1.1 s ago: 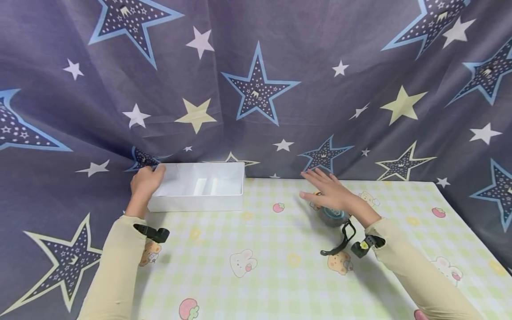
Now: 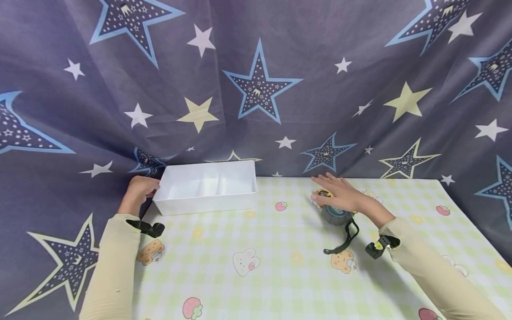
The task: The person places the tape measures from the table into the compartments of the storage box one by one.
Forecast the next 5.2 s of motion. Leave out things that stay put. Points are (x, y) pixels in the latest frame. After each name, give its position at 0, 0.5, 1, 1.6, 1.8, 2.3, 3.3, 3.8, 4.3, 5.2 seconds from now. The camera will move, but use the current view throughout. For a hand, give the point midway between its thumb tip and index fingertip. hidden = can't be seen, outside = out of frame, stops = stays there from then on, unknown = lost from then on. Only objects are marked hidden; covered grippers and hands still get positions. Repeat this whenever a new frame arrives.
white compartment storage box: (206, 188) (222, 188) (239, 188) (255, 190) (257, 190) stops
left hand: (155, 186) (170, 187) (188, 184) (203, 183) (205, 184) (205, 184) (209, 181) stops
right hand: (306, 186) (308, 188) (309, 193) (317, 205) (319, 209) (319, 213) (324, 213) stops

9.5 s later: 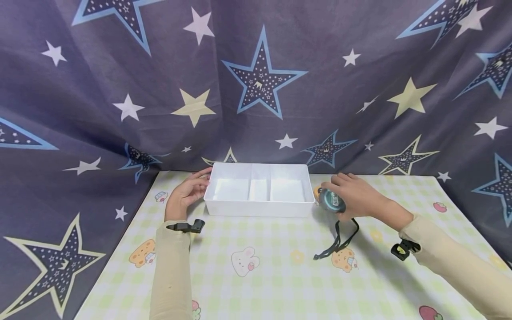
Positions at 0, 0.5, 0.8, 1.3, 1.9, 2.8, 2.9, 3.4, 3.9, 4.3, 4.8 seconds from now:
teal and gray tape measure: (331, 201) (331, 197) (329, 195) (323, 189) (315, 178) (295, 167) (291, 165) (273, 153) (255, 138) (233, 127) (232, 147)
right hand: (321, 201) (320, 195) (319, 194) (312, 187) (305, 177) (286, 165) (282, 164) (263, 151) (246, 136) (226, 127) (223, 146)

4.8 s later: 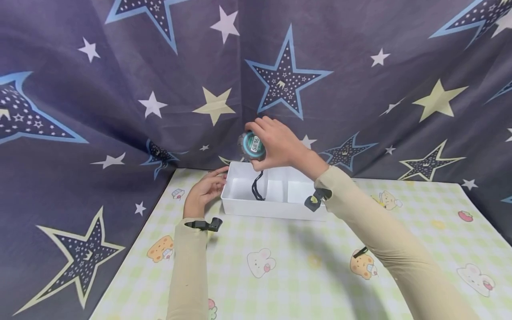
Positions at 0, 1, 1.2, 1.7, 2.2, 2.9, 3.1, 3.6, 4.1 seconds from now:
teal and gray tape measure: (252, 146) (244, 159) (243, 161) (243, 168) (245, 174) (245, 179) (242, 180) (240, 184) (241, 187)
right hand: (243, 145) (236, 159) (236, 161) (235, 167) (238, 173) (238, 178) (236, 179) (232, 182) (234, 185)

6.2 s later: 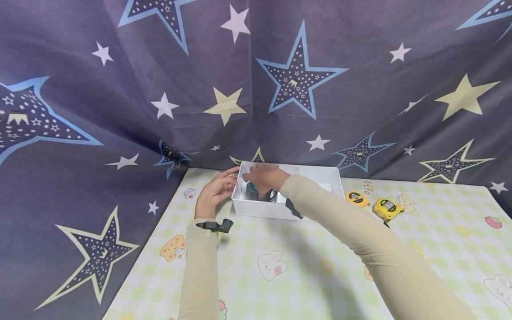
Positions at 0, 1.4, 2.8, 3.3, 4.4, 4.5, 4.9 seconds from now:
right hand: (247, 189) (258, 175) (355, 187) (367, 198) (372, 203) stops

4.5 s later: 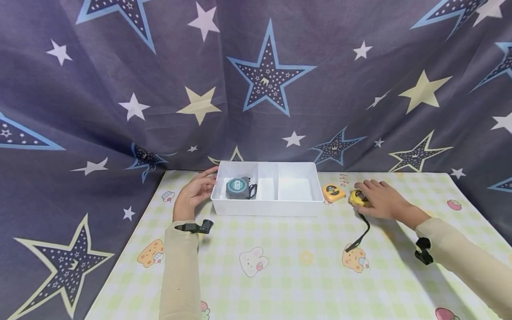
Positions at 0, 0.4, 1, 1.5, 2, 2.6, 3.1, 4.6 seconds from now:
yellow tape measure with black strap: (360, 198) (360, 199) (360, 199) (360, 199) (359, 199) (358, 197) (356, 194) (343, 175)
right hand: (347, 196) (347, 196) (347, 197) (347, 197) (346, 197) (345, 195) (342, 192) (329, 177)

